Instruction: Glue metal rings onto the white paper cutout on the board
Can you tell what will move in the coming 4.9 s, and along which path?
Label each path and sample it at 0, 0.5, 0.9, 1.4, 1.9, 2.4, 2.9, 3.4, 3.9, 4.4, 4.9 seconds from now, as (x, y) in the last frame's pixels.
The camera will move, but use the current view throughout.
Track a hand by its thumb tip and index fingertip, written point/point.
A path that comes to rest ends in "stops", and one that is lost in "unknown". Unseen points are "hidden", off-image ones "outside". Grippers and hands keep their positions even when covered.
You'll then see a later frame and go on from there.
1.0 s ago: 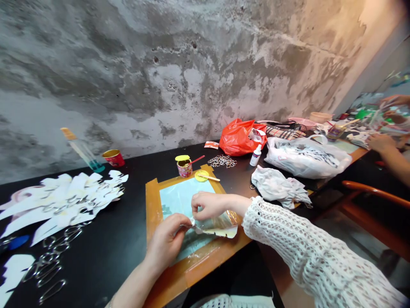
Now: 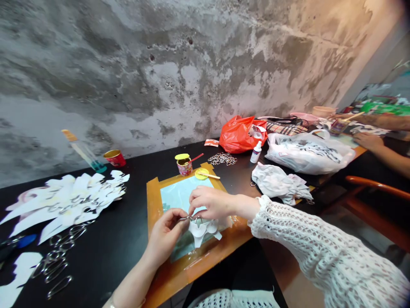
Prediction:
white notched paper cutout: (205, 230) (204, 233) (206, 233) (205, 232) (209, 234) (214, 239) (214, 246) (217, 252) (215, 228) (206, 197) (214, 205)
oval metal ring: (186, 219) (185, 222) (187, 224) (185, 223) (186, 226) (188, 230) (189, 233) (191, 234) (185, 217) (196, 196) (210, 218)
left hand: (189, 221)/(186, 220) (190, 222)/(186, 220) (190, 225)/(188, 224) (188, 225)/(186, 222) (188, 228)/(189, 226) (187, 230)/(190, 232) (185, 231)/(190, 234) (186, 231)/(190, 237) (185, 217)/(186, 218) (188, 200)/(193, 197) (205, 222)/(210, 219)
right hand: (193, 217)/(190, 218) (194, 221)/(192, 221) (194, 218)/(193, 219) (192, 221)/(190, 219) (195, 229)/(197, 226) (197, 225)/(195, 225) (192, 226)/(195, 225) (194, 227)/(198, 226) (203, 200)/(201, 205) (227, 193)/(222, 194) (225, 196)/(226, 200)

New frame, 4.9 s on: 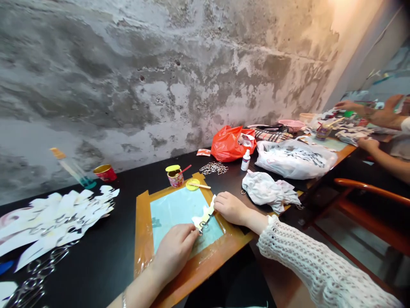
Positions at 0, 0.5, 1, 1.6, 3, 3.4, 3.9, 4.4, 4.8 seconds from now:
white notched paper cutout: (204, 217) (204, 218) (203, 218) (197, 223) (196, 231) (195, 231) (197, 227) (203, 219) (203, 220)
oval metal ring: (199, 231) (199, 239) (200, 240) (198, 239) (201, 239) (201, 239) stops
left hand: (194, 236)/(199, 232) (194, 252)/(202, 244) stops
right hand: (216, 207)/(217, 211) (225, 209)/(216, 207) (232, 208)/(228, 202) (199, 235)/(204, 235) (203, 231)/(205, 233) (202, 230)/(205, 232) (201, 231)/(205, 229) (207, 238)/(201, 236) (205, 239)/(199, 236)

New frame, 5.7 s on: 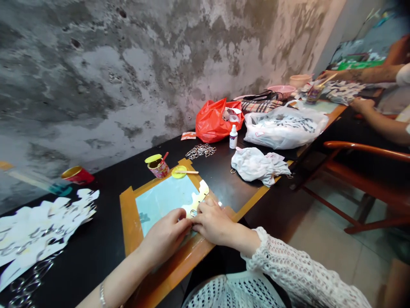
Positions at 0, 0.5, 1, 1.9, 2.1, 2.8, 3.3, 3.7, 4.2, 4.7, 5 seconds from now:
left hand: (186, 226)/(191, 227) (186, 226)/(188, 228) (182, 229)/(189, 228) (184, 226)/(184, 230) (182, 227)/(183, 234) (180, 235)/(184, 240) (180, 238)/(185, 241) (180, 242)/(188, 239) (183, 231)/(190, 226) (187, 225)/(190, 226) (186, 228)/(187, 231)

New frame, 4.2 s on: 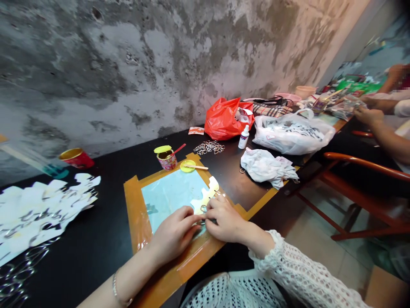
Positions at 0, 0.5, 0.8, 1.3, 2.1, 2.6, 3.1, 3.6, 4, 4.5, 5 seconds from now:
white notched paper cutout: (202, 201) (205, 199) (205, 198) (205, 199) (204, 199) (201, 201) (203, 199) (201, 202) (202, 204) (200, 205) (204, 211)
left hand: (195, 225)/(201, 220) (198, 219)/(201, 220) (197, 222)/(197, 225) (196, 225)/(198, 225) (196, 225)/(195, 228) (189, 223)/(191, 223) (195, 219)/(193, 224) (193, 221)/(192, 224) (187, 226)/(187, 222) (188, 235)/(190, 236) (180, 233)/(185, 229)
right hand: (207, 220)/(202, 223) (208, 220)/(201, 222) (203, 220)/(200, 220) (199, 220)/(202, 220) (194, 222)/(200, 221) (196, 224)/(202, 221) (196, 223)/(200, 221) (195, 224)/(201, 222) (218, 184)/(215, 185) (216, 181)/(212, 174) (228, 192)/(223, 186)

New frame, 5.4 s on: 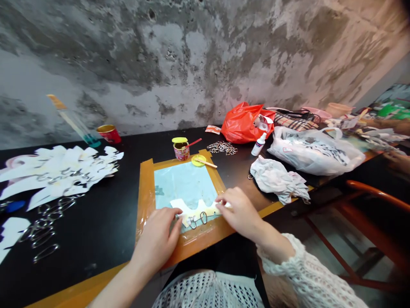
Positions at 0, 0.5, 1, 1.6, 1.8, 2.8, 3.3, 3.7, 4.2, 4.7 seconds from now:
left hand: (181, 219)/(182, 216) (186, 219)/(188, 222) (186, 218)/(186, 225) (183, 220)/(183, 227) (182, 221)/(183, 228) (183, 221)/(188, 215) (182, 224)/(192, 221) (185, 220)/(187, 219) (184, 219)/(186, 221) (186, 219)/(189, 221)
right hand: (218, 206)/(216, 205) (196, 216)/(194, 218) (196, 216)/(196, 220) (197, 214)/(198, 220) (197, 214)/(198, 221) (197, 215)/(199, 210) (201, 211)/(200, 211) (200, 222)/(192, 219) (195, 224)/(195, 224) (214, 209)/(215, 208)

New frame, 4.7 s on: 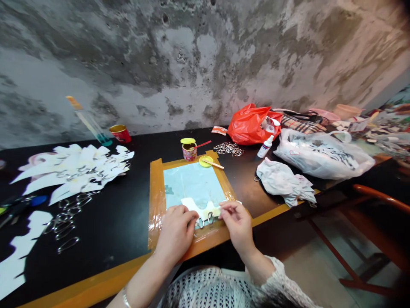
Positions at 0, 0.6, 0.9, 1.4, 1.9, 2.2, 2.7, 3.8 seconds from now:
oval metal ring: (200, 222) (201, 222) (200, 222) (208, 226) hidden hidden hidden hidden
left hand: (195, 217)/(199, 219) (186, 221)/(188, 216) (190, 220)/(196, 219) (196, 230)/(199, 226) (201, 222)/(198, 226) stops
right hand: (223, 208)/(224, 208) (248, 202)/(249, 197) (240, 201)/(239, 195) (228, 196)/(225, 195) (208, 227)/(210, 232) (207, 228)/(210, 233) (204, 234)/(206, 237) (205, 235)/(210, 234)

